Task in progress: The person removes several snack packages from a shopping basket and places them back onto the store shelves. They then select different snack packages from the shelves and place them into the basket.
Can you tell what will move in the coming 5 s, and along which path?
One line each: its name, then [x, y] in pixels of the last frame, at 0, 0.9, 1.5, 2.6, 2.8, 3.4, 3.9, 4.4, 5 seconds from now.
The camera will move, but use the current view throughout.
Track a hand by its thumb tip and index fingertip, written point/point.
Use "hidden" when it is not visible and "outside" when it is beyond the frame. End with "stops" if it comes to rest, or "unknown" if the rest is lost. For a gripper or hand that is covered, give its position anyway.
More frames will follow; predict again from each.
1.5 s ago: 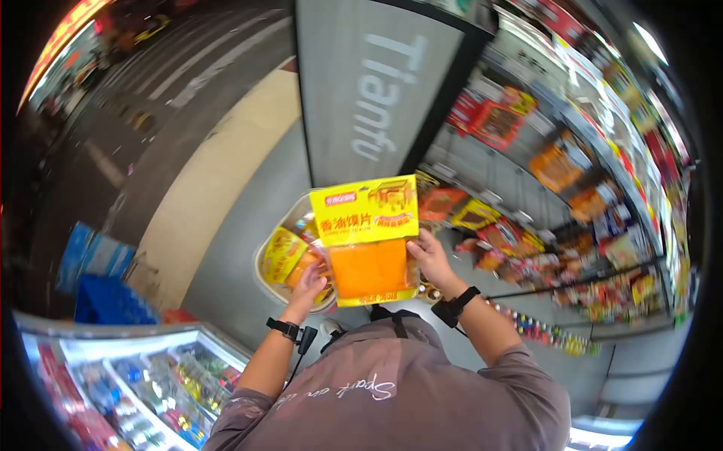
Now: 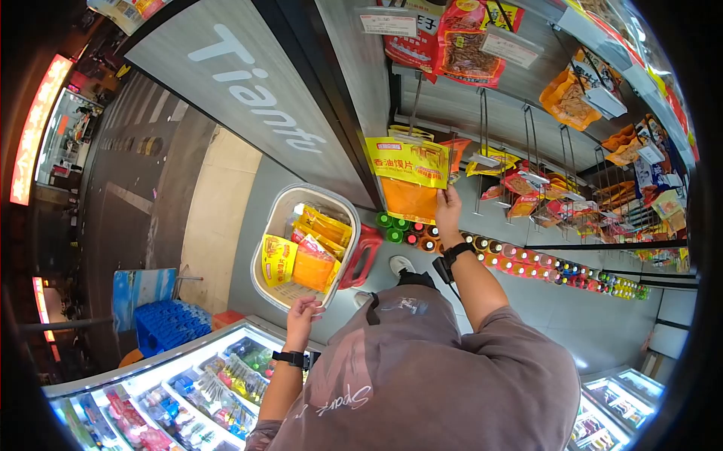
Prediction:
yellow and orange snack packet: [409, 178] [409, 173] [413, 172] [420, 127] [419, 116] [411, 108] [418, 105] stops
yellow and orange snack packet: [296, 265] [296, 265] [296, 265] [296, 265] [296, 265] [296, 265] [296, 265] [297, 263] [299, 241]
left hand: [312, 305]/[314, 299] [320, 305]/[321, 298] [323, 305]/[324, 299] [327, 318]/[328, 310] [327, 319]/[328, 313] [328, 326]/[327, 321] [325, 334]/[325, 330] [309, 347]/[310, 341] [293, 323]/[294, 317]
right hand: [438, 190]/[436, 184] [438, 182]/[436, 175] [442, 181]/[439, 176] [444, 134]/[443, 136] [443, 123]/[443, 125] [407, 147]/[406, 134] [406, 162]/[407, 154] [291, 256]/[289, 244] [316, 237]/[312, 231]

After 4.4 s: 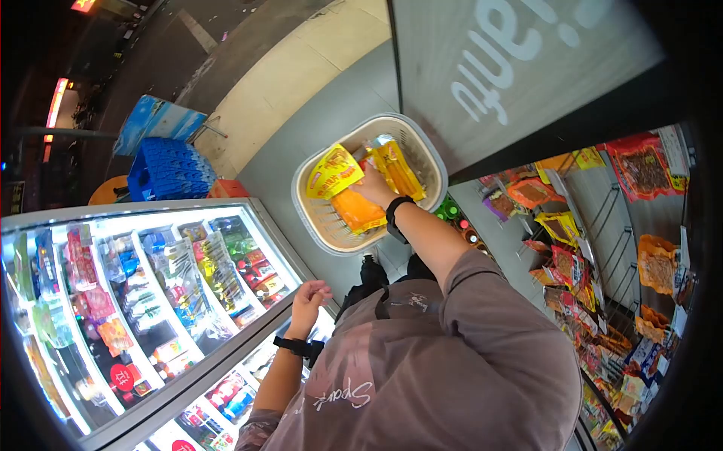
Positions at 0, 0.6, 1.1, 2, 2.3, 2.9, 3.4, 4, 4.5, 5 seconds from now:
yellow and orange snack packet: [348, 189] [383, 185] [517, 216] [522, 196] [541, 170] [561, 147] [562, 156] stops
red-bordered snack packet: [367, 190] [367, 190] [367, 190] [367, 190] [367, 190] [367, 190] [367, 190] [356, 200] [342, 254] [420, 354]
left hand: [321, 291]/[323, 284] [317, 257]/[322, 251] [351, 246]/[356, 242] [354, 258]/[361, 250] [356, 258]/[361, 251] [360, 266]/[362, 260] [350, 275]/[351, 269] [314, 318]/[315, 312] [284, 239]/[275, 215] [391, 333]/[419, 308]
right hand: [355, 186]/[359, 171] [419, 203]/[416, 191] [539, 232]/[546, 228] [547, 209]/[547, 205] [562, 185]/[562, 181] [539, 170]/[550, 164] [497, 204]/[500, 199] [368, 193]/[371, 189] [364, 260]/[369, 251] [449, 328]/[460, 314]

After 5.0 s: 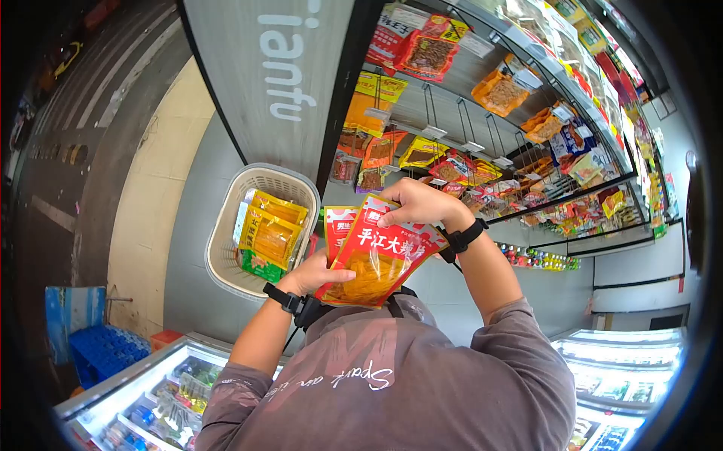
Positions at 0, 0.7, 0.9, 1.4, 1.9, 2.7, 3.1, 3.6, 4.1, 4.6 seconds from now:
red-bordered snack packet: [382, 254] [387, 228] [389, 233] [425, 174] [427, 157] [416, 118] [432, 111] stops
red-bordered snack packet: [340, 237] [334, 203] [333, 213] [342, 220] [357, 206] [356, 222] [372, 204] [418, 179] [414, 159] [414, 159]
left hand: [354, 273]/[357, 246] [358, 235]/[362, 224] [354, 236]/[360, 230] [333, 227]/[328, 218] [346, 218]/[339, 209] [344, 237]/[332, 231] [366, 219]/[356, 210] [368, 240]/[358, 230] [352, 255]/[347, 251] [356, 259]/[351, 256]
right hand: [381, 224]/[379, 214] [407, 241]/[408, 231] [416, 238]/[417, 237] [441, 181]/[441, 180] [438, 170]/[438, 171] [427, 134]/[428, 135] [405, 194]/[394, 186] [425, 185]/[425, 180] [423, 165]/[424, 159] [424, 158]/[424, 154]

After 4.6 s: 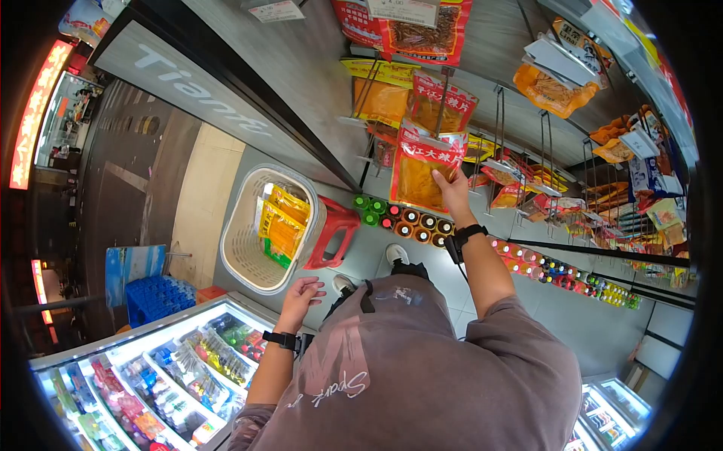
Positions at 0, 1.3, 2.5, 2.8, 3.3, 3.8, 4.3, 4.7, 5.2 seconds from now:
red-bordered snack packet: [427, 169] [438, 106] stops
yellow spicy strip packet: [281, 223] [281, 223] [292, 217] [277, 220] [234, 240] [410, 271] [482, 216] [481, 202] [476, 207]
yellow spicy strip packet: hidden hidden hidden hidden hidden [364, 279] [379, 268] [369, 271] [362, 286]
left hand: [316, 286]/[317, 280] [314, 301]/[315, 294] [284, 227]/[284, 232] [271, 224]/[274, 224] [236, 256]/[234, 246] [380, 288]/[379, 266] [370, 279]/[367, 261] [357, 284]/[352, 267] [351, 296]/[345, 281]
right hand: [435, 171]/[438, 164] [425, 139]/[429, 121] [433, 342]/[436, 340] [403, 319]/[407, 314] [402, 277]/[404, 270] [431, 270]/[431, 248] [488, 231]/[491, 218] [488, 217]/[491, 205] [486, 218]/[491, 204]

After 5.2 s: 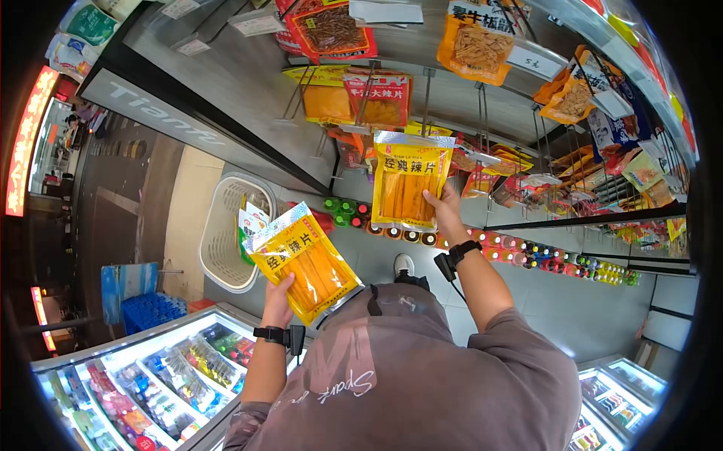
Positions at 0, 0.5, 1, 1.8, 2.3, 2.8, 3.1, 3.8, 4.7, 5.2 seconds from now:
yellow spicy strip packet: [410, 180] [409, 176] [417, 158] [426, 100] stops
yellow spicy strip packet: [305, 265] [305, 251] [302, 249] [309, 247] [404, 195] [411, 180] [413, 175] [415, 172] [412, 180] [417, 180]
left hand: [294, 274]/[290, 261] [293, 261]/[290, 248] [291, 257]/[288, 244] [302, 260]/[300, 246] [325, 249]/[323, 235] [311, 271]/[314, 264] [311, 273]/[314, 267] unknown
right hand: [425, 191]/[429, 177] [423, 190]/[427, 180] [430, 169]/[435, 160] [383, 202]/[379, 196] [417, 200]/[417, 191] [426, 184]/[428, 174] [431, 174]/[433, 166] [431, 170]/[434, 163] [430, 178]/[434, 168] [433, 181]/[437, 173]

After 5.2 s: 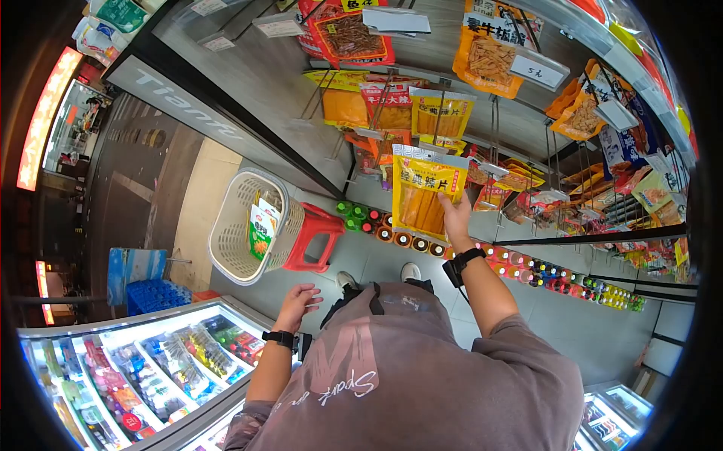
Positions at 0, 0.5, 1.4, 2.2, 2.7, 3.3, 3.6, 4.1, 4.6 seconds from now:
yellow spicy strip packet: [427, 192] [425, 187] [425, 190] [432, 153] [439, 118] stops
green and white snack packets: [263, 228] [263, 228] [263, 228] [263, 228] [263, 228] [262, 232] [274, 232] [263, 232] [211, 197]
left hand: [311, 292]/[314, 286] [313, 295]/[317, 290] [313, 290]/[316, 285] [320, 287]/[323, 282] [292, 298]/[294, 294] [252, 240]/[248, 236] [257, 226]/[251, 214] [251, 219]/[251, 212] [192, 208]/[193, 196]
right hand: [442, 194]/[446, 186] [442, 190]/[446, 182] [442, 190]/[447, 182] [448, 153]/[453, 151] [451, 151]/[459, 153] [433, 303]/[436, 305] [386, 295]/[392, 294] [382, 310]/[389, 308] [348, 265]/[355, 251]

